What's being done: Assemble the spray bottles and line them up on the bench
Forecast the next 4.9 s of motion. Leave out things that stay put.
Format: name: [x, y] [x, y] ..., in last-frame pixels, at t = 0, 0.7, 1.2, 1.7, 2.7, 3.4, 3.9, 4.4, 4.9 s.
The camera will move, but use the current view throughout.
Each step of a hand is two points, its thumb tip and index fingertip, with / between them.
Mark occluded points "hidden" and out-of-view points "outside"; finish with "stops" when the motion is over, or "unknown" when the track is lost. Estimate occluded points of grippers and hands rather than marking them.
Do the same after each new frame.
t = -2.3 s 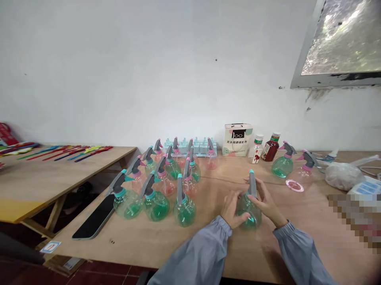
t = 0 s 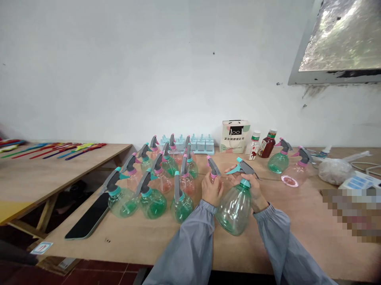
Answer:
green spray bottle with teal and grey trigger: [236, 204] [242, 201] [291, 201] [323, 201] [322, 188] stops
pink spray bottle with pink and grey trigger: [214, 180] [214, 180] [213, 179] [214, 179] [216, 181] [236, 200] [234, 207] [230, 210] [238, 210]
green spray bottle with teal and grey trigger: [182, 205] [182, 205] [182, 205] [182, 205] [182, 205] [182, 205] [182, 205] [194, 206] [205, 203]
left hand: [220, 183]/[219, 176] [220, 183]/[220, 176] [220, 183]/[220, 176] [220, 183]/[220, 176] [221, 187]/[222, 178] [241, 220]/[248, 205] [180, 211]/[161, 207] [198, 214]/[183, 201] [206, 212]/[195, 194]
right hand: [241, 172]/[234, 174] [249, 174]/[245, 175] unknown

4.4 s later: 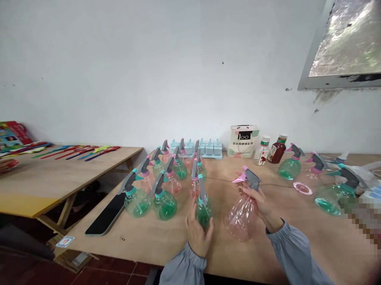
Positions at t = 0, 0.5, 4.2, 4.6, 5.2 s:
pink spray bottle with pink and grey trigger: [242, 214] [251, 214] hidden [369, 225] [369, 225]
green spray bottle with teal and grey trigger: [204, 210] [214, 207] [227, 195] [230, 198] [230, 199]
left hand: [208, 218]/[194, 204] [216, 216]/[204, 197] [229, 208]/[219, 185] [232, 212]/[223, 187] [203, 192]/[198, 185]
right hand: [242, 187]/[236, 181] [253, 181]/[240, 179] unknown

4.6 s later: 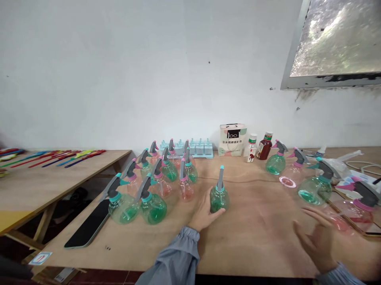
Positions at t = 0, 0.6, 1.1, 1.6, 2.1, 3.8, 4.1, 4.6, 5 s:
green spray bottle with teal and grey trigger: [220, 196] [218, 197] [215, 203] [213, 204] [214, 204] [259, 163] stops
pink spray bottle with pink and grey trigger: [186, 186] [186, 186] [187, 184] [189, 183] [190, 183] [200, 187] [212, 191] [219, 195] [215, 195]
left hand: [222, 210]/[213, 186] [193, 192]/[187, 186] [193, 185]/[181, 178] [196, 186]/[184, 178] [196, 187]/[185, 178] [206, 193]/[195, 180] [214, 200]/[207, 183] [210, 191]/[198, 179] [196, 170]/[186, 162]
right hand: [280, 216]/[287, 205] [218, 182]/[216, 172] [219, 175]/[214, 171] [218, 175]/[213, 175] [219, 176]/[214, 174] [253, 169]/[270, 168] [222, 185]/[227, 170] [212, 184]/[213, 174] [215, 174]/[212, 173]

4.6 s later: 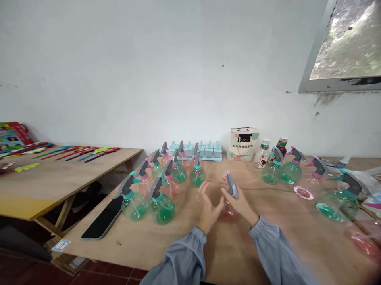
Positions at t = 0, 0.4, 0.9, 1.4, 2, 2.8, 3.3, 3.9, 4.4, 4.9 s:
pink spray bottle with pink and grey trigger: [229, 202] [224, 201] [225, 216] [228, 223] [222, 211] [232, 206] [289, 193] [286, 185] stops
green spray bottle with teal and grey trigger: [198, 174] [199, 170] [204, 181] [205, 181] [207, 181] [207, 181] [207, 181] [209, 183] [225, 196] [227, 196]
left hand: [220, 197]/[208, 183] [205, 173]/[195, 165] [210, 184]/[202, 176] [212, 184]/[204, 176] [212, 185]/[204, 175] [213, 185]/[205, 176] [213, 185]/[205, 176] [215, 187]/[207, 177] [217, 188]/[214, 177] unknown
right hand: [222, 190]/[223, 179] [225, 179]/[222, 177] [227, 187]/[219, 187] [226, 188]/[217, 191] [230, 183]/[223, 186] [243, 182]/[239, 183] [290, 176]/[292, 175] [283, 186]/[310, 180] [220, 180]/[222, 170] [225, 179]/[222, 172]

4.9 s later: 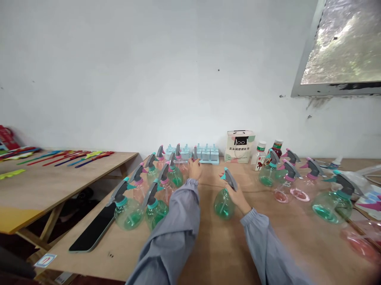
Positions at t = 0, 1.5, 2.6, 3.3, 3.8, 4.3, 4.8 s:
green spray bottle with teal and grey trigger: [225, 201] [226, 224] [226, 215] [230, 211] [298, 226] [311, 209] [313, 209]
right hand: [223, 183]/[220, 175] [225, 190]/[212, 188] [235, 188]/[231, 182] [238, 185]/[235, 181] [301, 196]/[304, 195] [317, 187]/[327, 188] [329, 189]/[357, 196]

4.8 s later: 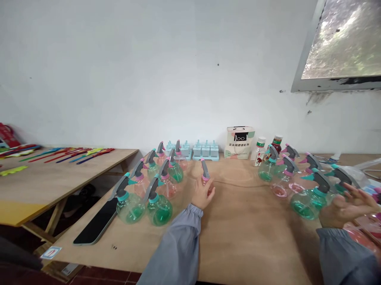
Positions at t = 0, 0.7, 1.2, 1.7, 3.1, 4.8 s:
pink spray bottle with pink and grey trigger: [205, 182] [228, 201] [231, 206] [231, 203] [227, 202] [343, 235]
green spray bottle with teal and grey trigger: [160, 207] [160, 207] [159, 205] [204, 191] [205, 182] [216, 191]
left hand: [213, 189]/[214, 178] [228, 240]/[234, 212] [164, 201]/[141, 192] [209, 191]/[201, 181] [211, 189]/[202, 176] [214, 193]/[212, 181]
right hand: [327, 183]/[354, 189] [221, 188]/[222, 174] [224, 192]/[223, 182] [232, 179]/[227, 173] [230, 179]/[228, 173] [256, 200]/[258, 191]

